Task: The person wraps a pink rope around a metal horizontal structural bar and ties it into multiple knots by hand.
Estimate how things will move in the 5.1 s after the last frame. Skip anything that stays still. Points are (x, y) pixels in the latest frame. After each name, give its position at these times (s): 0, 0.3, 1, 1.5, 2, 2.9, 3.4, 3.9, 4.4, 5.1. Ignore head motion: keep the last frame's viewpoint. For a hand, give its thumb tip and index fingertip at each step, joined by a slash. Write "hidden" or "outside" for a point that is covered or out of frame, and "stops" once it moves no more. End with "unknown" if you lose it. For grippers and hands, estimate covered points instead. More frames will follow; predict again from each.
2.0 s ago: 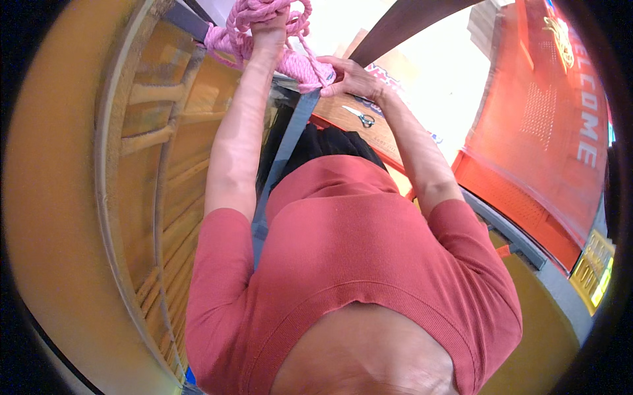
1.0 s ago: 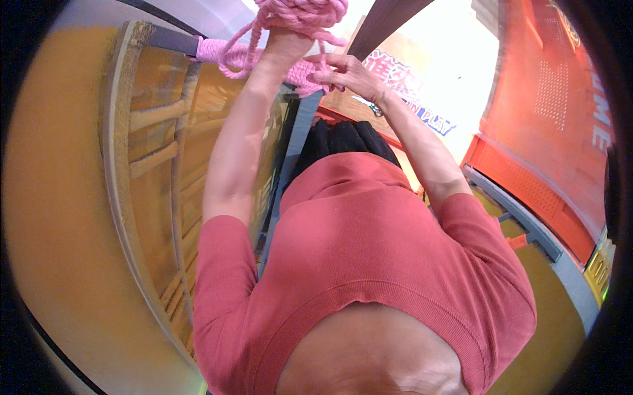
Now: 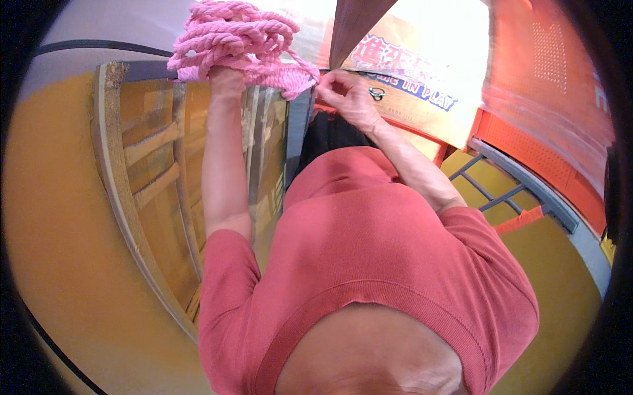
pink rope: (233, 39) (234, 39) (236, 138) (364, 112) (397, 113) (317, 105) (318, 105) stops
left hand: (248, 34)/(238, 18) (244, 37)/(233, 23) (246, 119)/(244, 104) (376, 129)/(368, 117) (373, 124)/(371, 110) (299, 95)/(289, 98) (306, 92)/(287, 90) (297, 96)/(288, 92) (298, 112)/(289, 106) (278, 108)/(276, 99)
right hand: (319, 88)/(322, 88) (319, 85)/(321, 74) (347, 92)/(314, 101) (384, 128)/(365, 107) (406, 93)/(380, 90) (300, 94)/(295, 91) (300, 95)/(298, 92) (296, 94)/(292, 100) (292, 96)/(289, 101) (300, 104)/(298, 110)

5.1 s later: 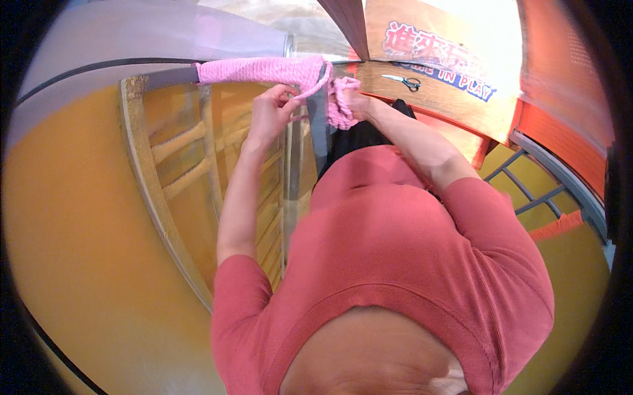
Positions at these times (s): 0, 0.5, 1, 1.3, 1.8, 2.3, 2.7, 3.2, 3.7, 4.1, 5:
pink rope: (342, 103) (306, 113) (258, 140) (251, 172) (273, 159) (261, 172) (262, 165) (278, 151) (286, 133) (291, 56) (319, 47)
left hand: (300, 102)/(298, 94) (304, 113)/(298, 99) (246, 151)/(251, 131) (233, 197)/(232, 183) (257, 190)/(253, 174) (247, 193)/(247, 185) (249, 177)/(251, 173) (267, 152)/(270, 151) (275, 128)/(277, 132) (294, 57)/(292, 52) (320, 43)/(321, 44)
right hand: (325, 97)/(323, 103) (310, 88)/(305, 89) (360, 86)/(347, 81) (331, 83)/(318, 96) (330, 59)/(318, 64) (314, 80)/(307, 87) (315, 88)/(308, 100) (323, 89)/(337, 56) (322, 95)/(329, 53) (331, 64)/(330, 48) (325, 41)/(328, 43)

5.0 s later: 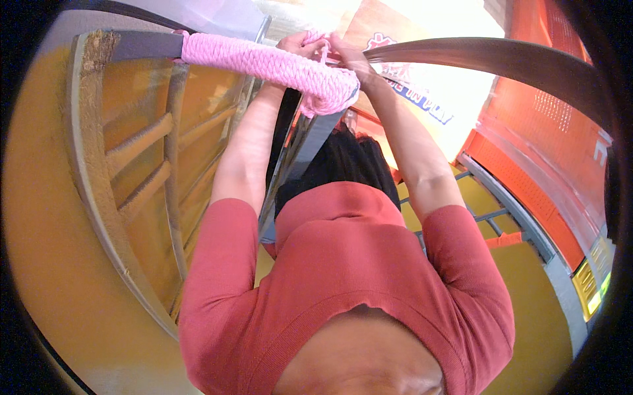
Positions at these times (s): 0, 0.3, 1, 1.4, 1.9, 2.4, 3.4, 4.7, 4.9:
pink rope: (316, 47) (323, 101) (329, 95) (335, 98) (326, 92) (417, 129) (448, 154) (450, 176) (446, 182)
left hand: (322, 44)/(320, 44) (316, 75)/(318, 71) (318, 92)/(310, 91) (323, 90)/(318, 83) (337, 95)/(333, 86) (322, 93)/(327, 96) (393, 161)/(392, 152) (405, 133)/(403, 127) (404, 130)/(400, 129)
right hand: (327, 43)/(325, 44) (335, 98)/(332, 94) (320, 116)/(327, 98) (344, 99)/(330, 91) (349, 106)/(351, 93) (426, 113)/(422, 114) (454, 151)/(450, 150) (462, 160)/(444, 162) (458, 173)/(444, 172)

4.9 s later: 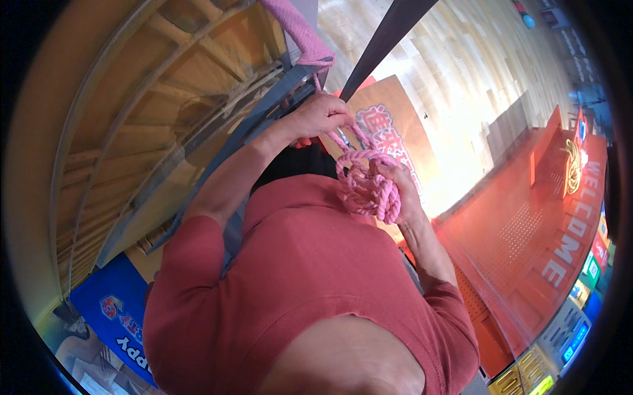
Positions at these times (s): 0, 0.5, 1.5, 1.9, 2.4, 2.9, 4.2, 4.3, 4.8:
pink rope: (368, 184) (388, 84) (373, 47) (356, 42) (343, 27) (338, 23) (327, 41) (324, 40) (296, 81)
left hand: (350, 123)/(348, 123) (346, 70)/(353, 61) (320, 75)/(332, 58) (327, 69)/(332, 60) (333, 58)/(332, 50) (333, 52)/(328, 45) (279, 52)/(275, 42) (294, 59)/(291, 43) (294, 68)/(304, 63)
right hand: (382, 164)/(369, 162) (397, 62)/(384, 57) (391, 18)/(387, 22) (373, 9)/(369, 11) (352, 10)/(352, 10) (348, 10)/(353, 14) (321, 45)/(324, 46) (319, 43)/(316, 49) (333, 36)/(344, 53)

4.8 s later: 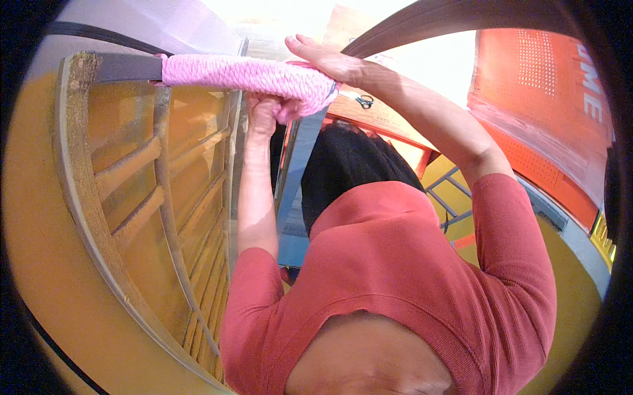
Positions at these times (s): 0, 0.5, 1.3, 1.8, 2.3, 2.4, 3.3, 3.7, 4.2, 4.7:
pink rope: (289, 107) (257, 175) (314, 162) (285, 132) (276, 138) (270, 169) (291, 198) (298, 184) (339, 193) (335, 187)
left hand: (275, 97)/(278, 83) (251, 189)/(249, 156) (299, 116)/(293, 110) (252, 86)/(256, 87) (245, 108)/(250, 111) (251, 123)/(256, 135) (269, 145)/(278, 159) (276, 133)/(282, 153) (311, 144)/(321, 153) (284, 124)/(297, 125)
right hand: (290, 41)/(303, 39) (287, 38)/(286, 62) (290, 39)/(286, 68) (318, 31)/(285, 59) (320, 106)/(306, 97) (261, 136)/(254, 115) (273, 157)/(269, 142) (273, 140)/(270, 127) (335, 153)/(321, 141) (344, 208)/(352, 197)

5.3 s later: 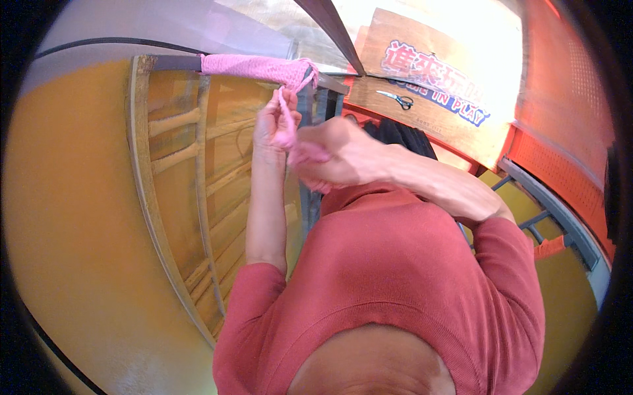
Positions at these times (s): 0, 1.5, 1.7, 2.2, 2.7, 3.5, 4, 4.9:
pink rope: (305, 151) (373, 92) (372, 88) (349, 69) (321, 59) (339, 58) (326, 75) (340, 85)
left hand: (273, 90)/(282, 89) (302, 74)/(296, 74) (300, 73)/(298, 72) (307, 75)/(299, 73) (316, 75)/(300, 72) (304, 70)/(299, 73) (303, 77)/(301, 75) (314, 74)/(307, 62)
right hand: (302, 164)/(316, 168) (375, 58)/(370, 65) (375, 55)/(368, 62) (350, 39)/(348, 46) (314, 41)/(316, 47) (335, 37)/(334, 41) (310, 56)/(317, 57) (345, 63)/(345, 64)

